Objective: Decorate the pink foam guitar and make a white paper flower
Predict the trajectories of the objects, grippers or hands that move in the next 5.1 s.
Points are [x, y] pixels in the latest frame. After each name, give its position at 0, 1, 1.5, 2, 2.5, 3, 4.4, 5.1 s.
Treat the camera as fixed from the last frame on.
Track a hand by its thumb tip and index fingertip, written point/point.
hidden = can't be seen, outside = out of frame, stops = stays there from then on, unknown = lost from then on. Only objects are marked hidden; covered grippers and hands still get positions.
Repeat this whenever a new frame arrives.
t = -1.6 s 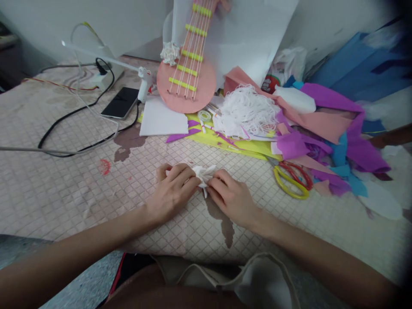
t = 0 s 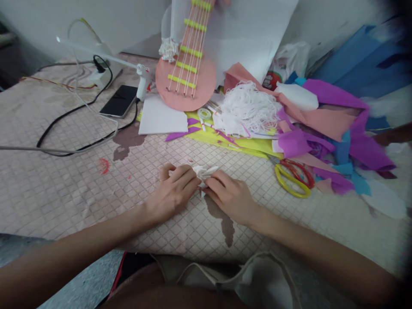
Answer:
left hand: [196, 187]/[198, 186] [200, 197]/[203, 199] [198, 187]/[203, 183] [195, 186]/[196, 186] [200, 187]/[201, 185] [198, 188]/[199, 185] [193, 187]/[197, 187] [191, 189]/[197, 187]

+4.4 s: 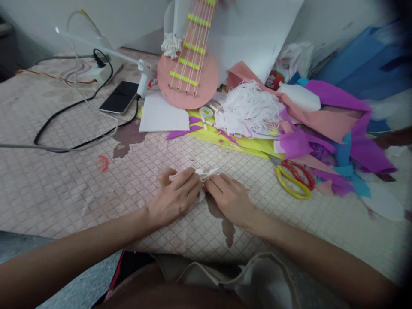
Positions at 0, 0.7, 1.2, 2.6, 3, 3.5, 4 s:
thin wooden stick: hidden hidden hidden hidden [209, 186] [212, 182] [224, 180]
left hand: [195, 187]/[198, 187] [192, 189]/[198, 187] [195, 190]/[198, 188] [196, 188]/[201, 184] [193, 184]/[196, 178] [200, 180]/[203, 179] [201, 179]/[203, 177]
right hand: [209, 189]/[208, 191] [208, 190]/[206, 191] [208, 189]/[206, 190] [212, 188]/[208, 188] [214, 187]/[210, 189] [216, 185]/[214, 187] [233, 182]/[232, 187]

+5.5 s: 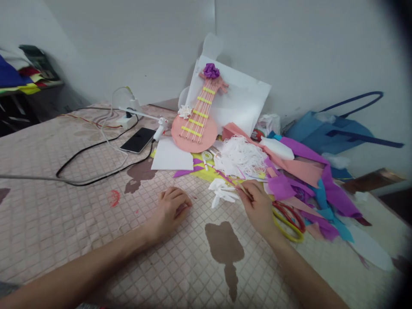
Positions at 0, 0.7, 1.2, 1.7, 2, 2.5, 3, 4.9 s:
pink foam guitar: [199, 118] [199, 118] [198, 118] [233, 104] [239, 115] [238, 119] [237, 120] hidden
thin wooden stick: [239, 189] [234, 190] [248, 159] [263, 124] [275, 135] [273, 138] [272, 137] hidden
left hand: [186, 207]/[190, 209] [183, 156]/[180, 149] [180, 144]/[176, 139] [186, 146]/[180, 138] [190, 140]/[190, 129] [201, 133]/[208, 122] [196, 136]/[203, 127] [187, 150]/[186, 145]
right hand: [240, 189]/[238, 192] [230, 193]/[228, 187] [211, 122]/[213, 120] [244, 127]/[246, 128] [253, 140]/[257, 141] stops

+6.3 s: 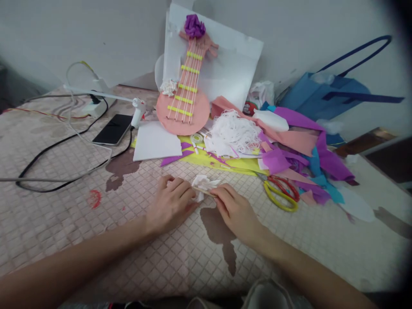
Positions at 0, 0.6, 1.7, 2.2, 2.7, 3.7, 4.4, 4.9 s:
left hand: [196, 201]/[192, 200] [195, 198]/[196, 190] [195, 197]/[192, 201] [199, 201]/[195, 204] stops
right hand: [219, 198]/[209, 195] [215, 200]/[207, 198] [218, 201]/[209, 197] [210, 201]/[206, 201] [211, 203]/[208, 202] [209, 205]/[206, 205] stops

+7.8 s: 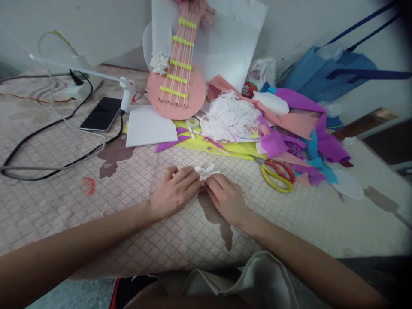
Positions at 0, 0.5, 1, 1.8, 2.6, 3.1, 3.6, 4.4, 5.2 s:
thin wooden stick: hidden hidden hidden hidden hidden hidden hidden [203, 188] [214, 189]
right hand: [208, 187]/[207, 189] [207, 187]/[207, 187] [209, 186]/[208, 190] [208, 187]/[206, 191] [206, 187]/[205, 189] [206, 188]/[205, 191] [206, 188]/[205, 190] [204, 189]/[205, 190] [218, 192]/[215, 192]

